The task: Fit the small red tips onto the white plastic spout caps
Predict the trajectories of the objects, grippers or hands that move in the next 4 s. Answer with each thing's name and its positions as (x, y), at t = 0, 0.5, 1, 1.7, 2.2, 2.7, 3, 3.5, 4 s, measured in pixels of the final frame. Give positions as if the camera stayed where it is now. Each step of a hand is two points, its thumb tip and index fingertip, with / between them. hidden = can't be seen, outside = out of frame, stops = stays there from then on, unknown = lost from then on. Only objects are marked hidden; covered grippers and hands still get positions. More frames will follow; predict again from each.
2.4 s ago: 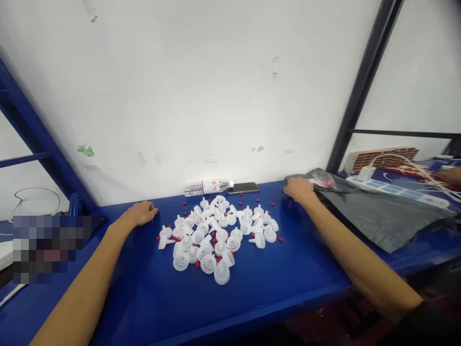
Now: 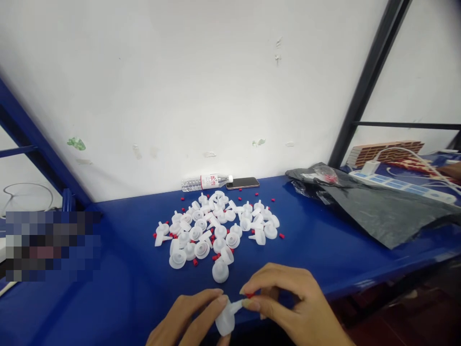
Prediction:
white spout cap: (226, 318) (226, 321) (164, 301) (124, 270) (122, 261) (114, 263) stops
white spout cap: (220, 272) (220, 272) (222, 272) (224, 271) (218, 282) (200, 303) (198, 293) (195, 293) (191, 296)
white spout cap: (227, 255) (227, 255) (227, 255) (227, 255) (227, 255) (235, 252) (235, 245) (233, 247) (230, 248)
small red tip: (249, 295) (199, 295) (155, 295) (128, 268) (115, 254) (109, 255) stops
small red tip: hidden hidden hidden hidden hidden (217, 258) (217, 258) (205, 254) hidden
right hand: (241, 301)/(241, 300) (235, 313)/(224, 308) (158, 302)/(146, 270) (220, 284)/(210, 273) (216, 285)/(209, 276) (234, 252)/(225, 250) (222, 259)/(215, 254) (210, 259)/(201, 256) (187, 294)/(175, 295)

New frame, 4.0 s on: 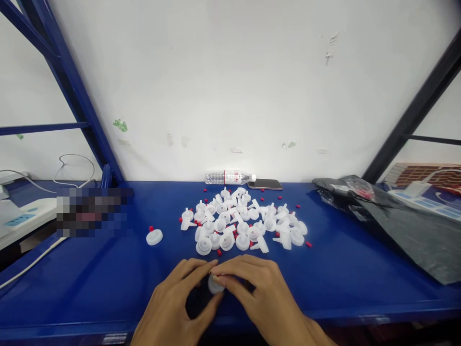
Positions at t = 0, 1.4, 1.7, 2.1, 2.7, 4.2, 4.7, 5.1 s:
white spout cap: (216, 283) (144, 247) stops
white spout cap: (261, 244) (261, 252) (217, 281) (209, 278) (215, 277) hidden hidden (122, 242)
white spout cap: (243, 241) (243, 241) (243, 241) (243, 241) hidden (243, 241) (233, 268) (223, 279)
small red tip: hidden (234, 260) (233, 260) (233, 260) (214, 251) (117, 233) stops
left hand: (214, 288)/(222, 263) (187, 273)/(175, 245) (222, 293)/(224, 263) (211, 283)/(217, 263) (213, 284)/(213, 248) (139, 240)/(139, 238) (149, 248)/(146, 232) (217, 283)/(221, 260)
right hand: (217, 279)/(206, 277) (253, 256)/(254, 246) (215, 284)/(216, 267) (235, 262)/(234, 264) (222, 259)/(211, 255) (245, 241)/(243, 235) (234, 264)/(234, 268) (251, 243)/(248, 243)

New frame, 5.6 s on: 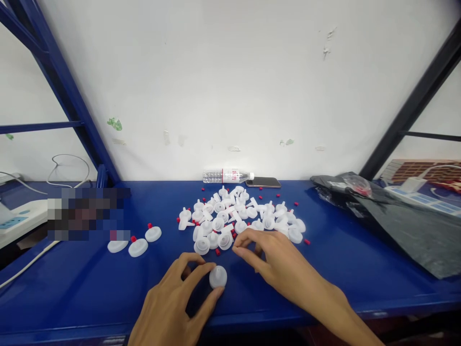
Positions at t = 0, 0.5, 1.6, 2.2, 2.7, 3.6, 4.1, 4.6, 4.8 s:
white spout cap: (218, 277) (218, 278) (217, 277) (213, 276) (162, 252) (153, 250) stops
white spout cap: (225, 240) (225, 240) (225, 240) (225, 240) (225, 241) (204, 277) (210, 276) stops
small red tip: (234, 248) (219, 265) (215, 264) (215, 263) (194, 256) (149, 242) stops
small red tip: hidden hidden hidden hidden hidden (247, 243) (245, 242) (220, 251) (208, 265)
left hand: (213, 283)/(216, 268) (213, 285)/(217, 269) (212, 282)/(217, 268) (206, 282)/(216, 267) (154, 249)/(156, 243) (209, 284)/(212, 266) (208, 285)/(212, 266) (209, 285)/(212, 260) (208, 285)/(211, 257)
right hand: (236, 250)/(234, 253) (221, 267)/(216, 270) (217, 264)/(214, 273) (216, 266)/(215, 273) (232, 248)/(223, 233) (215, 304)/(196, 266) (248, 240)/(245, 247) (224, 253)/(215, 253) (212, 266)/(204, 273)

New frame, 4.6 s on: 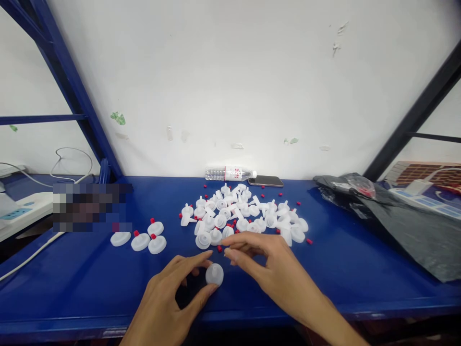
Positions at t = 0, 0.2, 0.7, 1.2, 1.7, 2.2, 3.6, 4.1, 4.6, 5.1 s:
white spout cap: (140, 241) (140, 241) (140, 241) (134, 239) (130, 237) stops
white spout cap: (157, 244) (157, 244) (157, 244) (152, 230) stops
white spout cap: (215, 275) (215, 275) (213, 278) (146, 245) stops
white spout cap: (228, 233) (228, 233) (228, 233) (228, 233) (234, 240) (206, 273) (209, 280) (175, 252) (152, 246) (154, 244)
small red tip: (153, 236) (153, 236) (153, 236) (147, 222) stops
small red tip: (224, 247) (212, 260) (184, 251) (160, 243) (139, 236) stops
small red tip: (219, 249) (219, 249) (219, 249) (219, 249) (219, 249) (219, 249) (216, 267) (177, 243) (156, 292) (156, 292)
left hand: (211, 281)/(214, 256) (211, 280)/(214, 254) (207, 281)/(221, 264) (140, 237)/(143, 237) (143, 233)/(134, 218) (203, 288)/(212, 264) (212, 288)/(206, 252) (181, 255)/(181, 237) (158, 252)/(164, 245) (164, 249)/(167, 243)
right hand: (227, 250)/(218, 249) (215, 262)/(208, 269) (212, 273)/(207, 279) (241, 235)/(234, 230) (232, 248)/(229, 233) (220, 274)/(213, 239) (209, 276)/(210, 260) (231, 246)/(227, 232) (236, 254)/(212, 235) (239, 250)/(215, 239)

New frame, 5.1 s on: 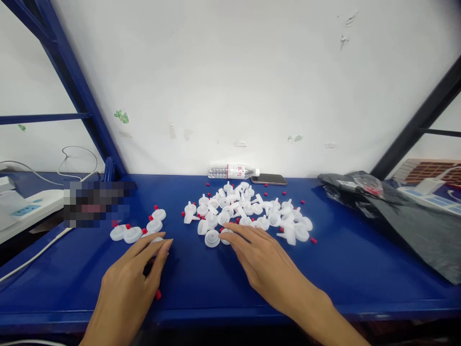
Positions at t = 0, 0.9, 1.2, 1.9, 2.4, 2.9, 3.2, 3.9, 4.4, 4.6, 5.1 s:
white spout cap: (157, 241) (172, 255) (172, 258) (217, 249) (215, 249) (227, 265) (229, 266) (229, 255) (188, 236) (178, 239) (171, 240)
small red tip: (158, 294) hidden hidden (212, 276) (220, 259) (227, 244) (216, 238) (199, 228) (190, 223) (180, 230) (172, 231)
left hand: (167, 246)/(170, 240) (180, 249)/(173, 258) (182, 247)/(174, 256) (229, 221)/(222, 254) (221, 220)/(223, 249) (215, 227)/(241, 260) (219, 230)/(243, 259) (233, 262)/(235, 232) (192, 236)/(188, 217) (180, 241)/(181, 220) (176, 238)/(170, 223)
right hand: (242, 248)/(218, 237) (235, 245)/(219, 238) (236, 247)/(219, 239) (214, 281)/(214, 275) (226, 264)/(215, 270) (232, 247)/(228, 250) (231, 248)/(226, 253) (232, 240)/(227, 244) (253, 219)/(243, 227) (240, 237)/(228, 226) (251, 236)/(230, 227)

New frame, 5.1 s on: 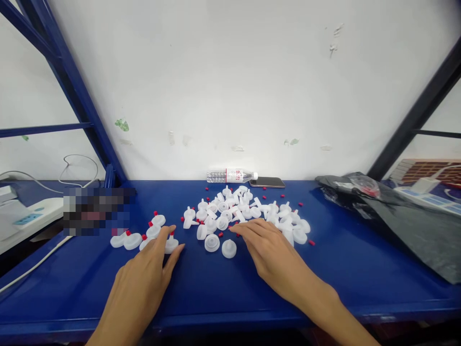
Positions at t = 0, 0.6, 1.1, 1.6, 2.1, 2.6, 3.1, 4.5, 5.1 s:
white spout cap: (229, 249) (229, 249) (236, 254) (238, 269) (237, 269) (243, 273) (249, 268) (190, 262) (190, 262)
white spout cap: hidden hidden hidden hidden hidden hidden hidden (254, 297) (234, 275)
small red tip: hidden (241, 241) (252, 234) (242, 253) (250, 250) hidden hidden (186, 252) (186, 252)
left hand: (176, 244)/(170, 229) (170, 240)/(165, 229) (235, 251)/(237, 252) (241, 277)/(241, 262) (242, 276)/(242, 261) (247, 280)/(247, 272) (240, 279)/(253, 264) unknown
right hand: (249, 240)/(229, 231) (245, 237)/(242, 245) (255, 234)/(250, 228) (253, 255)/(240, 253) (260, 254)/(249, 255) (252, 263)/(241, 265) (247, 273)/(237, 237) (264, 299)/(257, 288) (316, 240)/(312, 241)

